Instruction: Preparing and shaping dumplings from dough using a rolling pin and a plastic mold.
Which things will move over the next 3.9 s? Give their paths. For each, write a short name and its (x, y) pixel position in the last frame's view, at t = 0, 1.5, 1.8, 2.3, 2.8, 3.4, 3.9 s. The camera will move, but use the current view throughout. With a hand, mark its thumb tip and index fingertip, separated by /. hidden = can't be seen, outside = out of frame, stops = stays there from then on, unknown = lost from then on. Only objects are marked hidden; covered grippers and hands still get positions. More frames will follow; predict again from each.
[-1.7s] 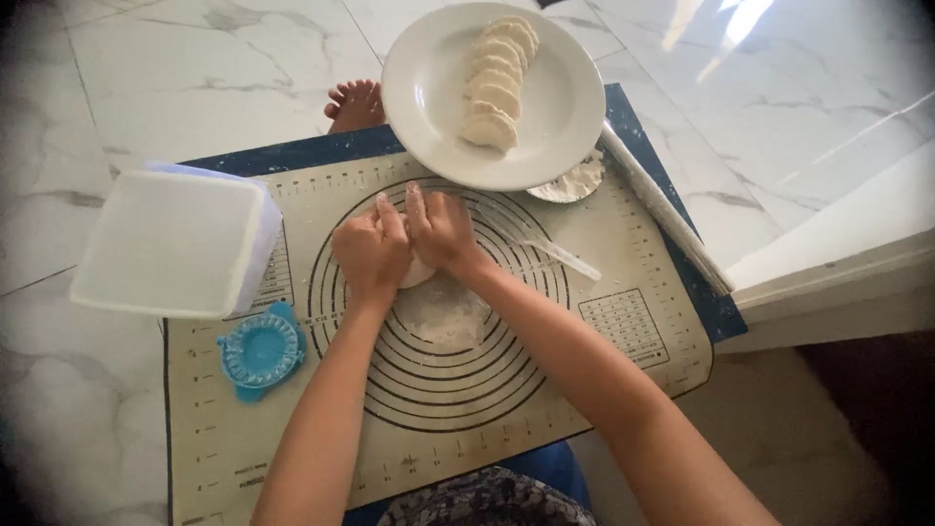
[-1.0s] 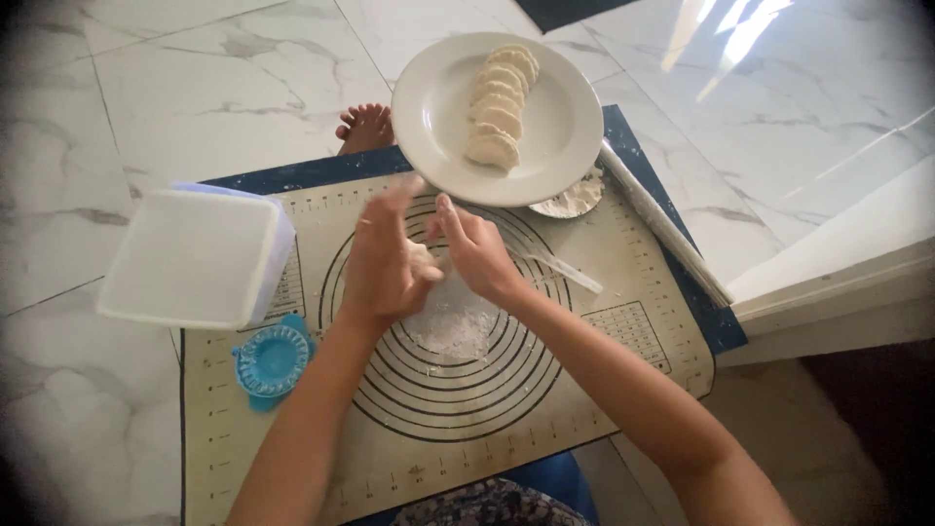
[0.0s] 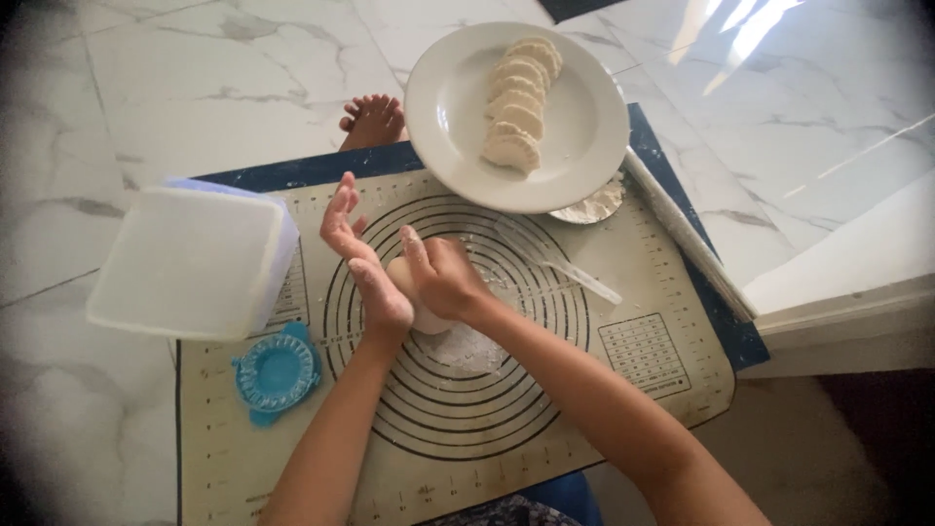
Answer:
lump of pale dough: (416, 292) (421, 273) (408, 274) (407, 258) (411, 253) (418, 251) (431, 266)
left hand: (356, 269)/(349, 189) (340, 234)/(408, 257) (344, 238)/(404, 237) (356, 272)/(401, 224) (387, 251)/(399, 228) (371, 231)/(409, 251) (400, 232)/(395, 184)
right hand: (400, 234)/(419, 291) (399, 288)/(453, 227) (376, 234)/(388, 196) (401, 279)/(392, 221) (396, 214)/(404, 231) (423, 188)/(412, 236) (452, 219)/(439, 259)

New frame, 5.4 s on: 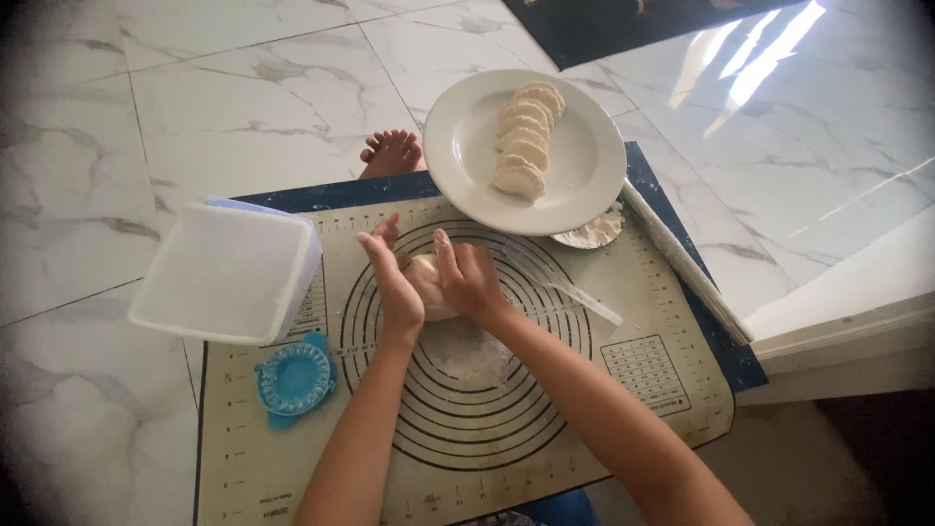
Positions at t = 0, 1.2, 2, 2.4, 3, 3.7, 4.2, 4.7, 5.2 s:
lump of pale dough: (430, 285) (440, 285) (438, 275) (429, 254) (410, 296) (431, 270) (447, 263) (451, 289) (453, 284)
left hand: (360, 239)/(395, 207) (383, 222)/(412, 274) (385, 245)/(374, 178) (344, 230)/(307, 216) (316, 228)/(324, 199) (297, 228)/(353, 210) (310, 219)/(359, 218) (419, 234)/(430, 231) (420, 259)/(425, 215)
right hand: (441, 232)/(437, 277) (459, 315)/(464, 261) (439, 226)/(402, 215) (425, 217)/(421, 224) (395, 275)/(395, 278) (451, 218)/(432, 252) (455, 234)/(449, 235) (455, 273)/(451, 262) (438, 248)/(440, 267)

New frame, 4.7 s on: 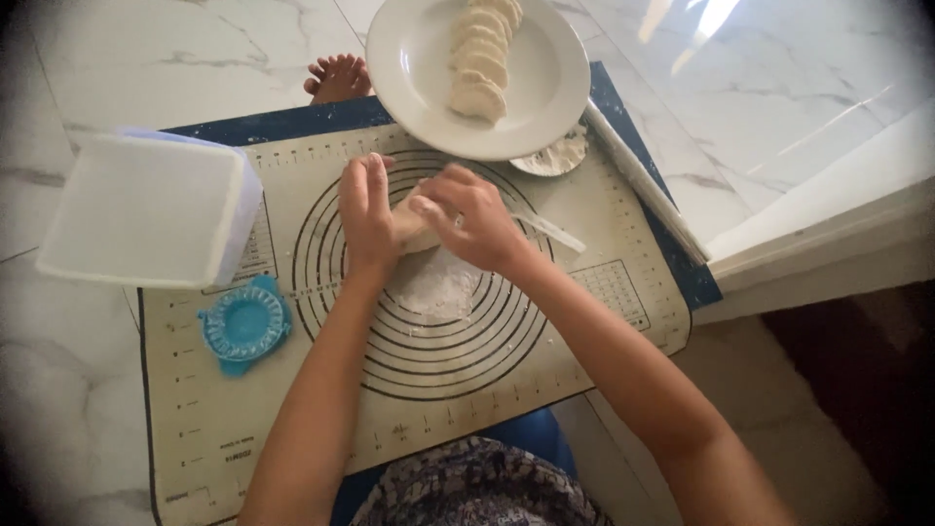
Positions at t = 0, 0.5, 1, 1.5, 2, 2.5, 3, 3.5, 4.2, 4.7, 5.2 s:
lump of pale dough: (416, 224) (418, 218) (422, 218) (419, 220) (437, 222) (440, 223) (440, 229) (404, 226) (381, 237) (382, 224) (374, 224)
left hand: (377, 161)/(391, 162) (378, 187)/(383, 142) (377, 177)/(381, 136) (358, 159)/(372, 143) (440, 182)/(439, 209) (416, 166)/(432, 217) (413, 155)/(427, 217) (370, 184)/(385, 167) (329, 203)/(356, 161) (342, 197)/(336, 183) (310, 188)/(350, 200)
right hand: (418, 204)/(415, 194) (400, 178)/(405, 203) (405, 167)/(420, 208) (416, 174)/(423, 197) (443, 188)/(437, 197) (440, 185)/(444, 214) (440, 195)/(442, 170) (407, 211)/(420, 216) (371, 207)/(390, 230) (390, 172)/(401, 218) (452, 206)/(443, 182)

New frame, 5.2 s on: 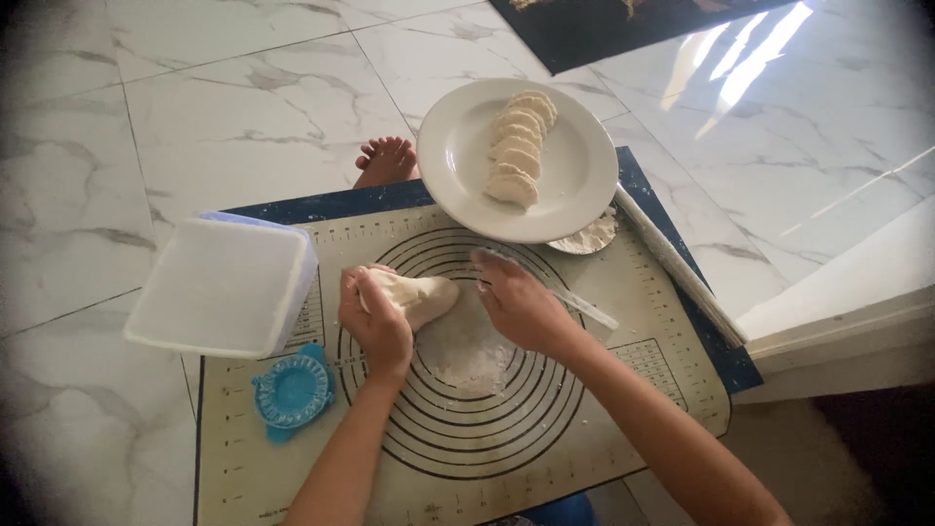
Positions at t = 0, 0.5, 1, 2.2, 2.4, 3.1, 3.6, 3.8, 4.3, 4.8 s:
lump of pale dough: (413, 300) (411, 304) (428, 296) (445, 297) (418, 289) (423, 317) (413, 304) (410, 279) (423, 320) (422, 303)
left hand: (360, 269)/(393, 277) (366, 260)/(389, 284) (441, 264)/(430, 224) (465, 274)/(454, 292) (428, 267)/(417, 254) (338, 309)/(319, 257) (340, 297)/(334, 252) (352, 290)/(339, 251) (346, 275)/(342, 248) (342, 275)/(340, 252)
right hand: (484, 282)/(476, 258) (461, 298)/(446, 273) (487, 310)/(452, 273) (502, 294)/(480, 274) (491, 289)/(475, 262) (397, 284)/(396, 312) (378, 256)/(414, 290) (391, 214)/(407, 267) (421, 319)/(394, 280) (398, 293)/(408, 288)

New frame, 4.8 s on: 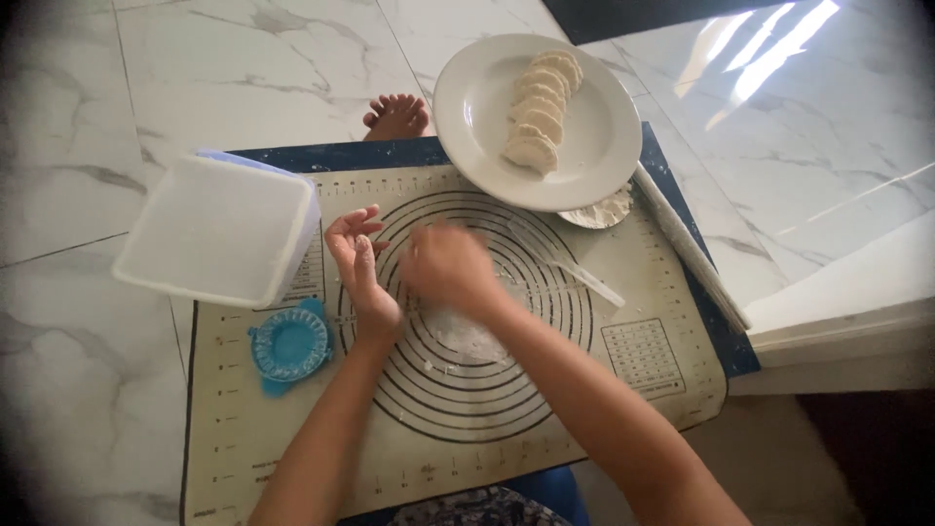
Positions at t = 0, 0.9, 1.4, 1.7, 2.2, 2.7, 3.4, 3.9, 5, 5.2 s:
lump of pale dough: (438, 275) (426, 286) (482, 279) (470, 284) (485, 288) (486, 289) (481, 292) (409, 249) (439, 283) (439, 285)
left hand: (365, 236)/(363, 212) (361, 287)/(321, 233) (469, 264)/(475, 236) (454, 251)/(444, 224) (465, 255)/(464, 265) (478, 251)/(471, 268) (474, 230)/(471, 271) (320, 208)/(375, 251) (414, 229)/(428, 275) (415, 227)/(427, 274)
right hand: (414, 262)/(424, 258) (395, 283)/(391, 272) (471, 262)/(477, 248) (454, 265)/(460, 259) (481, 253)/(480, 276) (483, 248)/(488, 274) (483, 236)/(489, 275) (445, 369)/(450, 359) (464, 280)/(453, 239) (456, 285)/(449, 250)

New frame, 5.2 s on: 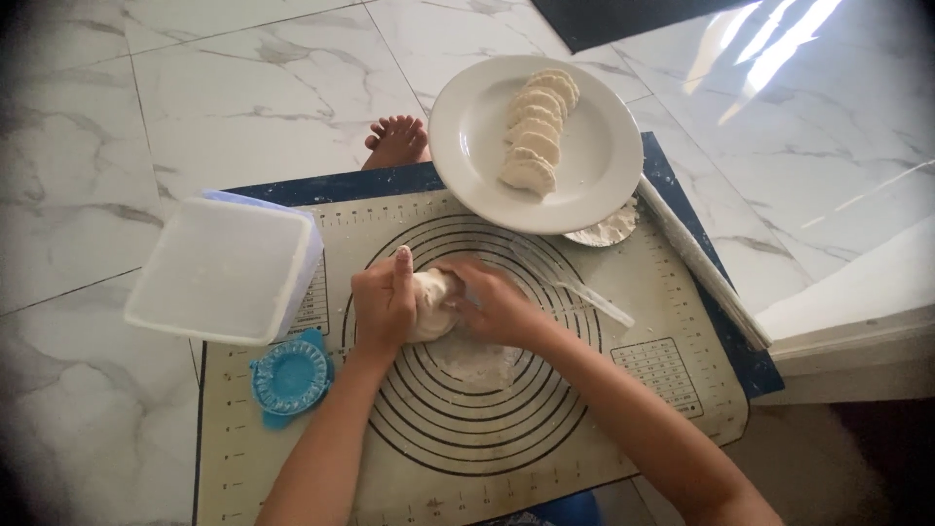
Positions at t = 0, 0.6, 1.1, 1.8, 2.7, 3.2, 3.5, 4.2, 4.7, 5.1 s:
lump of pale dough: (427, 304) (429, 290) (441, 286) (431, 306) (425, 292) (437, 298) (429, 293) (403, 254) (410, 273) (421, 274)
left hand: (398, 248)/(414, 293) (429, 256)/(413, 242) (449, 267)/(436, 257) (442, 314)/(439, 258) (424, 304)/(402, 289) (462, 312)/(438, 281) (454, 300)/(434, 282) (422, 253)/(404, 238) (435, 298)/(408, 249) (433, 292)/(421, 252)
right hand: (446, 302)/(437, 267) (444, 287)/(446, 265) (457, 301)/(452, 261) (462, 314)/(450, 288) (466, 290)/(451, 272) (466, 286)/(454, 274) (479, 272)/(470, 251) (460, 295)/(449, 293) (465, 255)/(458, 232) (448, 277)/(441, 241)

